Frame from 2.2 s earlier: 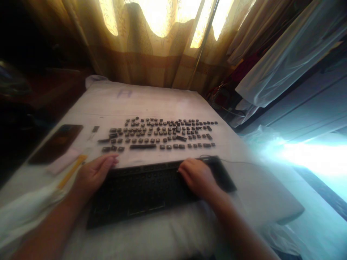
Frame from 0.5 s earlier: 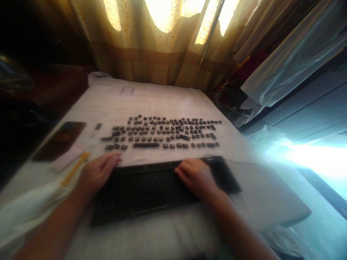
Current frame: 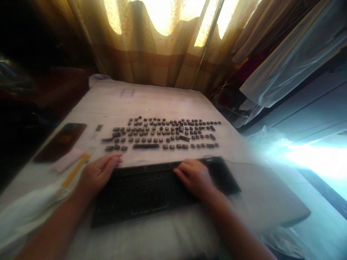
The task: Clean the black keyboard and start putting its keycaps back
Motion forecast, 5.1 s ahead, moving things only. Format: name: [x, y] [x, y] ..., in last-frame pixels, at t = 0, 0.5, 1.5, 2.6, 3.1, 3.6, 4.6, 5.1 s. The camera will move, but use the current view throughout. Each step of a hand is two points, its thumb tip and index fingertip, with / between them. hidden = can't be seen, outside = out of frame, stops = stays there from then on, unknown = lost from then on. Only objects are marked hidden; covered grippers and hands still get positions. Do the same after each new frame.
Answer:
cotton swab: [175, 170] [175, 171] [171, 171] [170, 172] [170, 173] [172, 175] [171, 174] [166, 175]
right hand: [175, 168]/[180, 176] [177, 170]/[178, 173] [174, 170]/[173, 172] [172, 171]/[174, 177] [171, 169]/[176, 179] [173, 171]/[173, 177] [175, 171]/[174, 176] [169, 173]/[167, 177]

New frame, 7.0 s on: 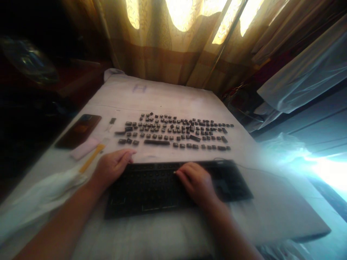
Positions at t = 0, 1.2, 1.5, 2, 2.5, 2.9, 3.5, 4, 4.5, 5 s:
cotton swab: [176, 173] [170, 173] [170, 173] [170, 173] [170, 172] [171, 172] [164, 173] stops
right hand: [178, 170]/[178, 176] [174, 171]/[172, 174] [174, 170]/[175, 176] [174, 171]/[173, 176] [174, 172]/[171, 176] [176, 172]/[173, 175] [168, 173]/[167, 177] [167, 172]/[169, 178] [166, 172]/[165, 177] [165, 169]/[168, 177]

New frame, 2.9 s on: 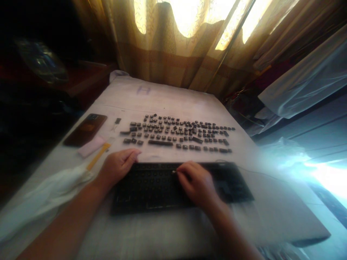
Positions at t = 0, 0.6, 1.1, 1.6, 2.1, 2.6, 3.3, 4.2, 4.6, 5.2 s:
cotton swab: [175, 171] [168, 173] stops
right hand: [180, 171]/[177, 175] [172, 172]/[171, 176] [171, 171]/[172, 177] [170, 172]/[169, 176] [169, 169]/[172, 177] [171, 169]/[172, 175] [172, 171]/[167, 173] [172, 171]/[169, 174] stops

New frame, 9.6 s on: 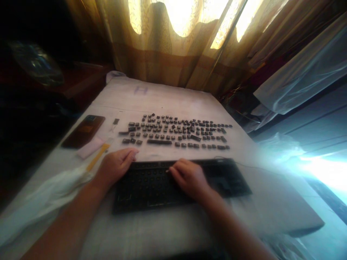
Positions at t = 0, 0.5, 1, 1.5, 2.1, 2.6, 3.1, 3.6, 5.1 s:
cotton swab: [168, 170] [168, 172] [163, 172] [160, 174] [161, 173] [164, 168] [163, 172] stops
left hand: [135, 153]/[137, 155] [146, 161]/[146, 156] [160, 173]/[159, 173] [156, 171]/[153, 179] [160, 179]/[155, 164] [126, 147]/[128, 147] stops
right hand: [171, 167]/[175, 176] [174, 169]/[174, 178] [166, 171]/[166, 180] [165, 173]/[162, 181] [167, 173]/[166, 178] [171, 168]/[169, 171] [166, 172]/[166, 176] [164, 169]/[165, 175] [165, 170]/[164, 174]

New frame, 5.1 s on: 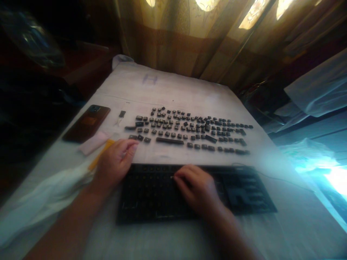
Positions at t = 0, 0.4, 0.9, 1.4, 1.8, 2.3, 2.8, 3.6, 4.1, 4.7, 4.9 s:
left hand: [135, 146]/[137, 144] [135, 146]/[138, 145] [135, 146]/[137, 144] [136, 147]/[138, 145] [135, 146]/[137, 144] [135, 146]/[138, 144] [136, 148]/[139, 146] [136, 149]/[139, 147] [136, 149]/[139, 147] [159, 172]/[159, 165] [165, 180]/[164, 174]
right hand: [177, 176]/[175, 180] [175, 173]/[179, 185] [178, 173]/[182, 186] [169, 175]/[173, 185] [173, 175]/[170, 177] [173, 176]/[171, 181] [169, 174]/[174, 184] [172, 176]/[170, 177] [174, 179]/[170, 181] [177, 178]/[171, 176] [176, 181]/[170, 180]

